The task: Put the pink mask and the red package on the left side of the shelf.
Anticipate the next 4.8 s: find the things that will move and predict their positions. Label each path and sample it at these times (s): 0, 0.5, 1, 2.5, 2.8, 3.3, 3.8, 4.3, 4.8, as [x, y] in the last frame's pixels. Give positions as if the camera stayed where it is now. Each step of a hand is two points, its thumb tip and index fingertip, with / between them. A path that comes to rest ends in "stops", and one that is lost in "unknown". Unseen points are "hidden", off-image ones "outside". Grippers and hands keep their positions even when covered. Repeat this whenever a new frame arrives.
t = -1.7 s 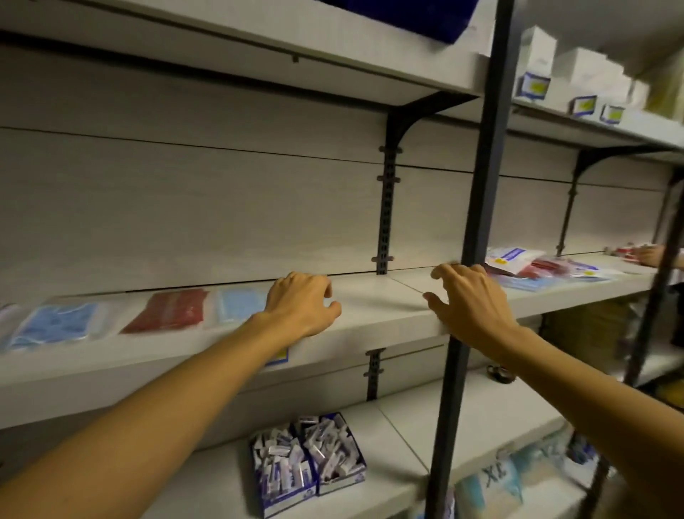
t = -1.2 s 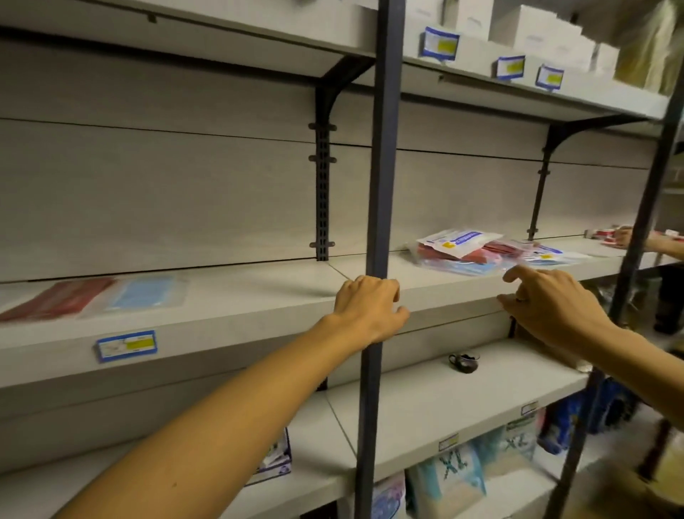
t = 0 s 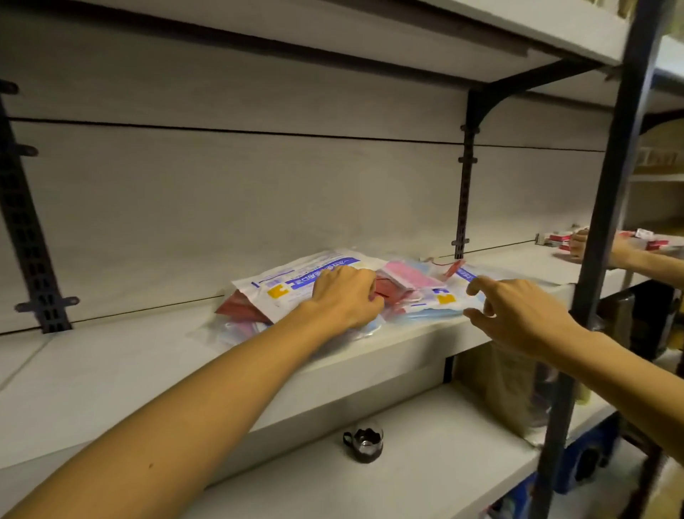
pink patterned mask in clear bag: [408, 276] [408, 276] [408, 276] [404, 259] [402, 255] [397, 235] [363, 230] [339, 272] [197, 328]
red mask package: [452, 270] [452, 270] [452, 270] [469, 238] [468, 227] [448, 239] [469, 214] [445, 254] [360, 281]
left hand: [376, 292]/[368, 289] [417, 277]/[399, 276] [414, 273]/[389, 269] [404, 258]/[399, 263] [402, 258]/[398, 262] [396, 240]/[393, 245] [366, 251]/[368, 258] [352, 304]/[341, 312] [179, 397]/[172, 398]
right hand: [458, 310]/[463, 287] [515, 286]/[511, 269] [499, 270]/[494, 264] [479, 224]/[473, 225] [485, 210]/[479, 220] [456, 242]/[455, 229] [474, 211]/[466, 215] [450, 249]/[443, 249] [370, 273]/[357, 272]

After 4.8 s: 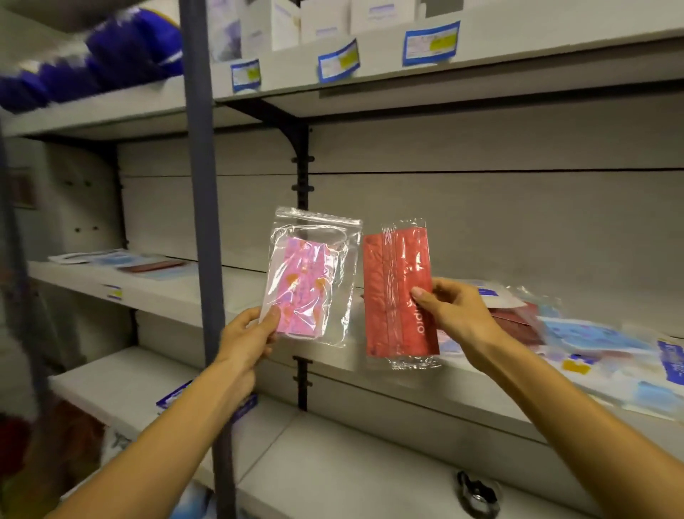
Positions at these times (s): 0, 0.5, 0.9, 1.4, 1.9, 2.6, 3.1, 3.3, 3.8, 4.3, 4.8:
pink patterned mask in clear bag: [305, 286] [128, 264] [51, 274] [57, 238] [60, 229] [84, 229] [110, 228] [107, 226] [105, 229] [128, 240] [181, 250]
red mask package: [400, 292] [194, 266] [125, 270] [144, 225] [142, 221] [131, 244] [145, 261] stops
left hand: [277, 308]/[279, 310] [89, 287]/[94, 290] [15, 293]/[21, 296] [28, 248]/[31, 251] [33, 236]/[33, 238] [52, 232]/[56, 233] [81, 231]/[83, 233] [76, 228]/[77, 229] [65, 229]/[71, 231] [83, 240]/[83, 240] [137, 248]/[136, 250]
right hand: [413, 290]/[406, 287] [206, 261]/[204, 262] [133, 262]/[144, 257] [150, 222]/[155, 225] [148, 218]/[154, 221] [139, 237]/[143, 240] [151, 254]/[161, 255] [151, 256]/[161, 252] [136, 246]/[147, 247] [132, 269]/[143, 270] [177, 266]/[186, 266]

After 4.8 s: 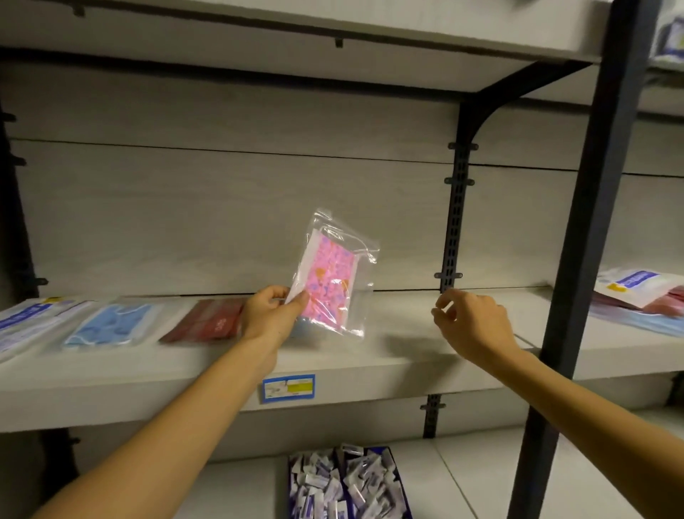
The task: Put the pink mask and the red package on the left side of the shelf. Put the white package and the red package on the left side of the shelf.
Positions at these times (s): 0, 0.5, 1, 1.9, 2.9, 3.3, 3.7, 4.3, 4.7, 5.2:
pink patterned mask in clear bag: [329, 280] [361, 314] [365, 319] stops
left hand: [307, 291]/[302, 295] [362, 306]/[346, 306] [368, 315]/[339, 301] [371, 362]/[354, 340] outside outside [642, 285]/[632, 279] [604, 277]/[585, 274] [611, 286]/[577, 283] [600, 287]/[576, 284]
right hand: [432, 306]/[435, 304] [435, 296]/[437, 295] [429, 298]/[430, 296] [450, 355]/[449, 335] outside outside outside [683, 285]/[683, 290] [681, 289]/[665, 286] [676, 290]/[665, 287]

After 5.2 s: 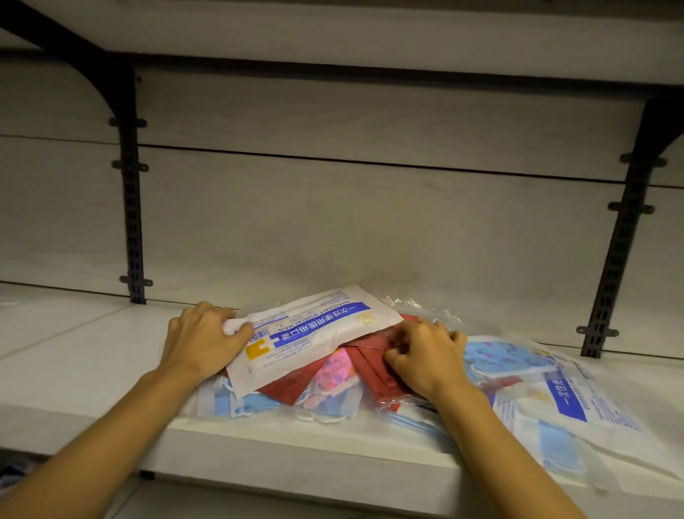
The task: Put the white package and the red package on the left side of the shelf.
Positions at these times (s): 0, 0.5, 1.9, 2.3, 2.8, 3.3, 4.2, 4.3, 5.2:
white mask package with blue stripe: [312, 333] [312, 338] [287, 307] [235, 284] [110, 299] outside outside outside outside
red mask package: [383, 355] [384, 356] [408, 312] [379, 303] [273, 277] outside outside outside outside
left hand: [248, 320]/[236, 311] [259, 320]/[249, 320] [237, 287]/[227, 294] [157, 277]/[149, 286] outside unknown
right hand: [394, 345]/[396, 338] [404, 333]/[390, 334] [434, 295]/[433, 294] [401, 280]/[400, 279] [326, 243]/[329, 241] outside outside outside outside

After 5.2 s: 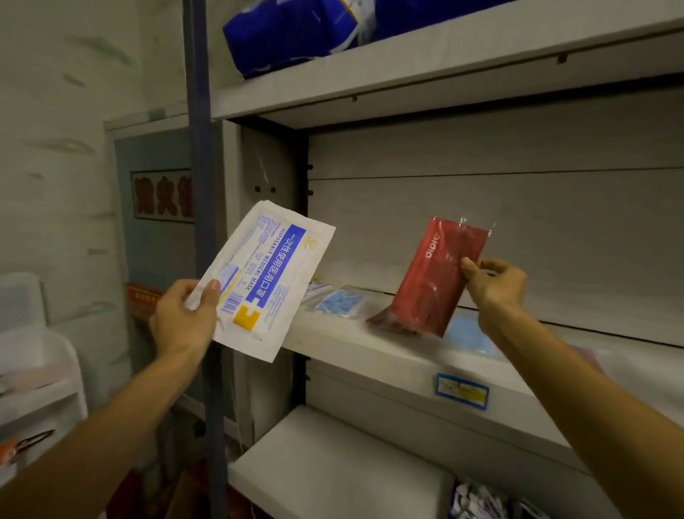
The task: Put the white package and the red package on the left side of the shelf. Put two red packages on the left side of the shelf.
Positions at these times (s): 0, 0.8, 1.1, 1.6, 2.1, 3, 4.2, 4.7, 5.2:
white mask package with blue stripe: [263, 278] [293, 252] [292, 263] [288, 284] [292, 288] [292, 288] hidden hidden hidden
red mask package: [438, 275] [397, 297] [375, 305] [375, 305] [375, 305] [375, 305] hidden hidden hidden
left hand: [218, 281]/[207, 286] [266, 250]/[258, 254] [267, 254]/[262, 261] [268, 270]/[262, 277] [277, 275]/[273, 269] [428, 307]/[435, 292] unknown
right hand: [464, 257]/[468, 265] [429, 285]/[441, 291] [423, 277]/[437, 287] [381, 278]/[396, 287] [369, 282]/[388, 287] [530, 347]/[568, 333] unknown

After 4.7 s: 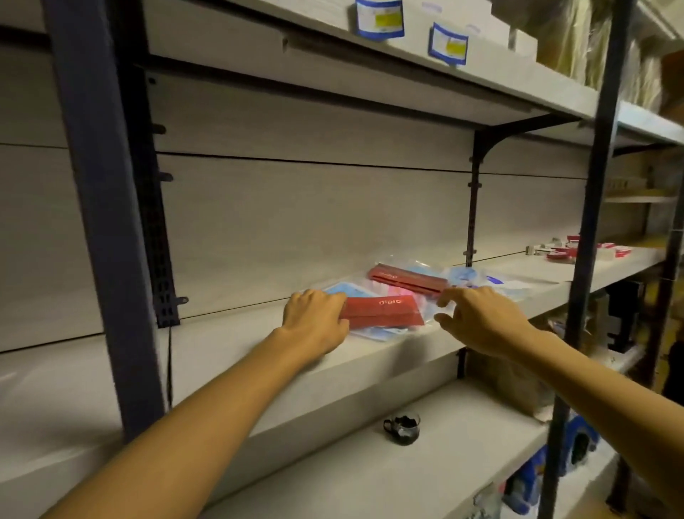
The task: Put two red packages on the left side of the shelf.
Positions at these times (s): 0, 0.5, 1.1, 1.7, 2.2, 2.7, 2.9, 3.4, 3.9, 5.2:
red mask package: [379, 311] [379, 311] [380, 309] [363, 307] [366, 299] [365, 304] [362, 303] [351, 291] [344, 292] hidden
red mask package: [408, 278] [408, 278] [409, 282] [406, 280] [411, 277] [415, 274] [416, 272] [423, 255] [385, 255] outside
left hand: [346, 315]/[340, 306] [343, 308]/[329, 313] [362, 304]/[333, 322] [337, 291]/[329, 296] [340, 284]/[328, 296] [341, 293]/[325, 297] [347, 298]/[326, 298] [329, 295]/[325, 300] [318, 291]/[310, 298] unknown
right hand: [432, 314]/[435, 299] [440, 286]/[440, 278] [445, 275]/[440, 274] [433, 278]/[431, 270] [439, 272]/[436, 272] [440, 269]/[442, 269] [441, 268]/[444, 268] [448, 255]/[450, 258] [418, 253]/[427, 254] [131, 384]/[152, 389]

